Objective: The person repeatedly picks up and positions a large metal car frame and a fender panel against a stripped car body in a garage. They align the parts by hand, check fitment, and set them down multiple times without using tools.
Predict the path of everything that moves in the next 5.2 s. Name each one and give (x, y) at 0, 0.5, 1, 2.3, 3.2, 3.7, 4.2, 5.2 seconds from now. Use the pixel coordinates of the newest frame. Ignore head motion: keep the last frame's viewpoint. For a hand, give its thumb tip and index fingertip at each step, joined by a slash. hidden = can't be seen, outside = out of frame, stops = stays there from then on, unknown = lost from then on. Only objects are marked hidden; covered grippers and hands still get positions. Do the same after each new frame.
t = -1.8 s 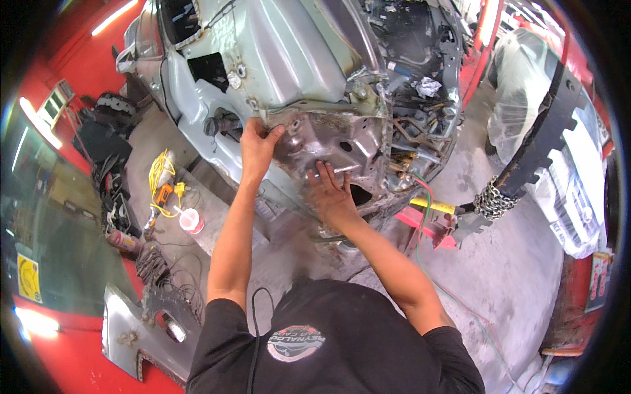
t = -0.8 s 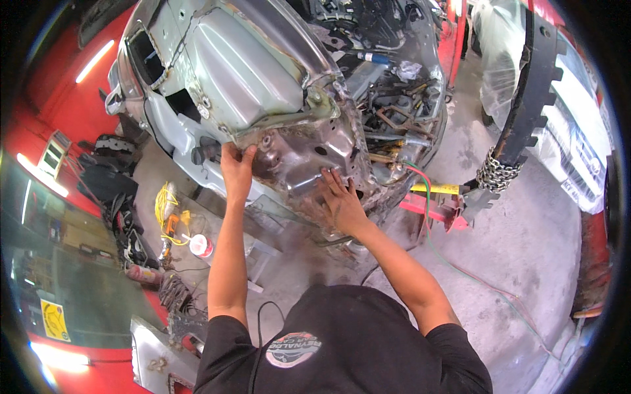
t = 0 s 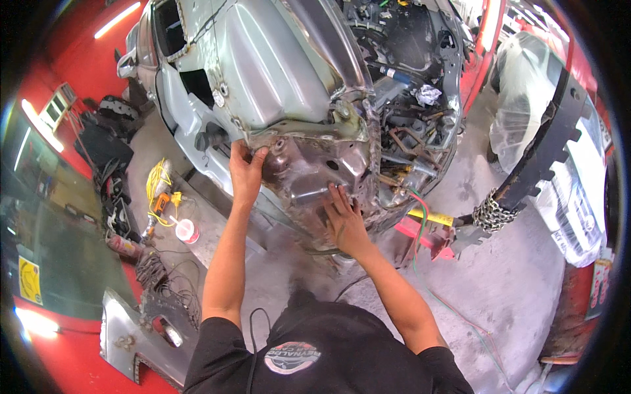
left hand: (265, 148)/(254, 142) (267, 150)/(255, 143) (271, 156)/(256, 146) (270, 157)/(258, 148) (282, 165)/(261, 150) (326, 149)/(320, 142) (331, 137)/(321, 131) (332, 135)/(324, 127)
right hand: (332, 221)/(325, 197) (333, 222)/(327, 202) (345, 206)/(344, 194) (381, 147)/(385, 148) (387, 162)/(380, 148) (395, 201)/(385, 187) (405, 210)/(396, 197) (392, 231)/(387, 218)

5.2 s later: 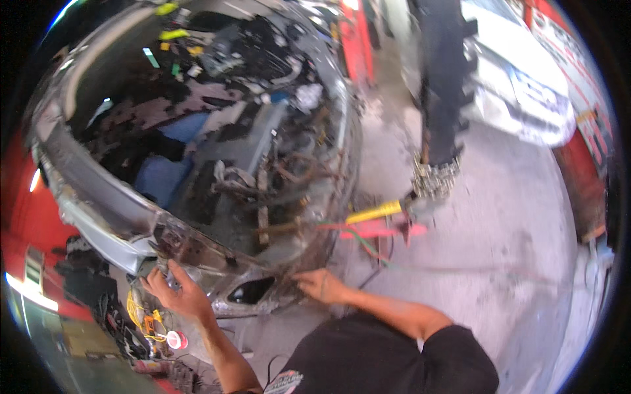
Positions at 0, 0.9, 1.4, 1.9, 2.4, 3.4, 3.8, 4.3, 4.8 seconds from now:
left hand: (169, 266)/(159, 266) (406, 283)/(404, 274) (463, 246)/(458, 246) (478, 172)/(476, 173) (451, 147)/(449, 149) (347, 38)/(333, 38) (321, 26)/(306, 28) (325, 27)/(311, 26) (338, 37)/(329, 37)
right hand: (302, 285)/(295, 274) (439, 304)/(436, 300) (487, 272)/(484, 268) (508, 204)/(504, 203) (477, 151)/(473, 152) (423, 104)/(421, 107) (402, 95)/(400, 98) (385, 83)/(383, 86) (386, 93)/(385, 97)

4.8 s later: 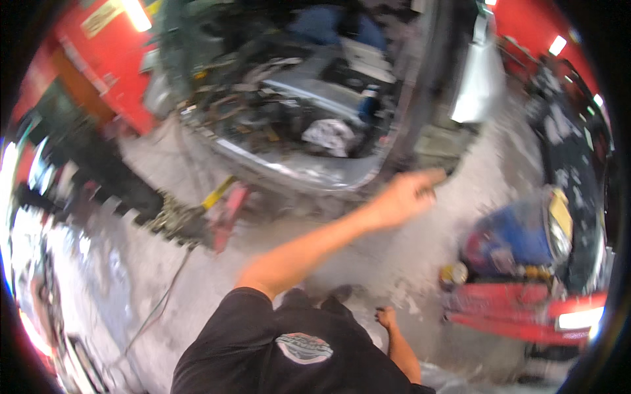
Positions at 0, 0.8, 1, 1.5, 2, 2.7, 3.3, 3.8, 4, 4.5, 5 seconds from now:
body hammer with dark grip: hidden hidden hidden hidden hidden hidden hidden (296, 157) (299, 151) (276, 149) (280, 180)
left hand: (428, 206)/(437, 182) (215, 315)/(218, 310) (184, 313)/(187, 308) (151, 299)/(154, 300) (136, 270)/(140, 271) (130, 190)/(133, 190) (149, 154)/(152, 155) (154, 135)/(157, 137) (153, 131)/(155, 133) (155, 127)/(158, 129) (161, 123)/(164, 125)
right hand: (378, 315)/(376, 311) (266, 284)/(266, 281) (217, 289)/(216, 288) (185, 269)/(186, 269) (162, 232)/(162, 231) (158, 153)/(162, 149) (227, 129)/(233, 127) (286, 163)/(297, 158) (289, 159)/(303, 152) (265, 155)/(282, 154) (280, 180)/(290, 175)

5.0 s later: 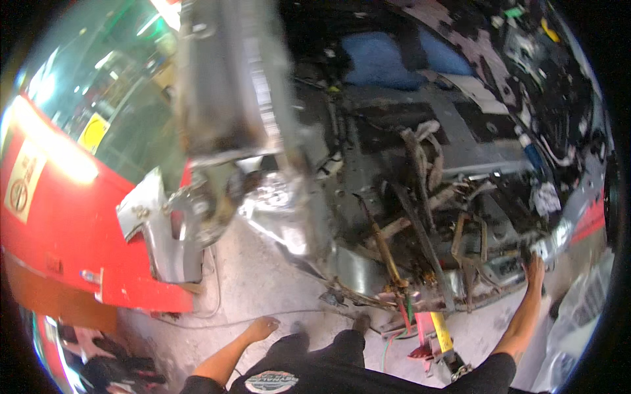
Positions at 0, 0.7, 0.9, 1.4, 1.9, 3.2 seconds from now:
body hammer with dark grip: (527, 261) (399, 361) (286, 348) (249, 340) (267, 334) (231, 304)
steel dolly block: hidden hidden (285, 331) (247, 310) (155, 224) (212, 214)
left hand: (276, 327)/(277, 324) (288, 323)/(301, 311) (261, 340)/(281, 314) (236, 317)/(263, 305) (147, 246)/(167, 211) (209, 233)/(224, 219)
right hand: (524, 262)/(532, 251) (406, 350)/(424, 339) (291, 335)/(317, 325) (255, 329)/(274, 317) (272, 322)/(294, 314) (221, 303)/(242, 301)

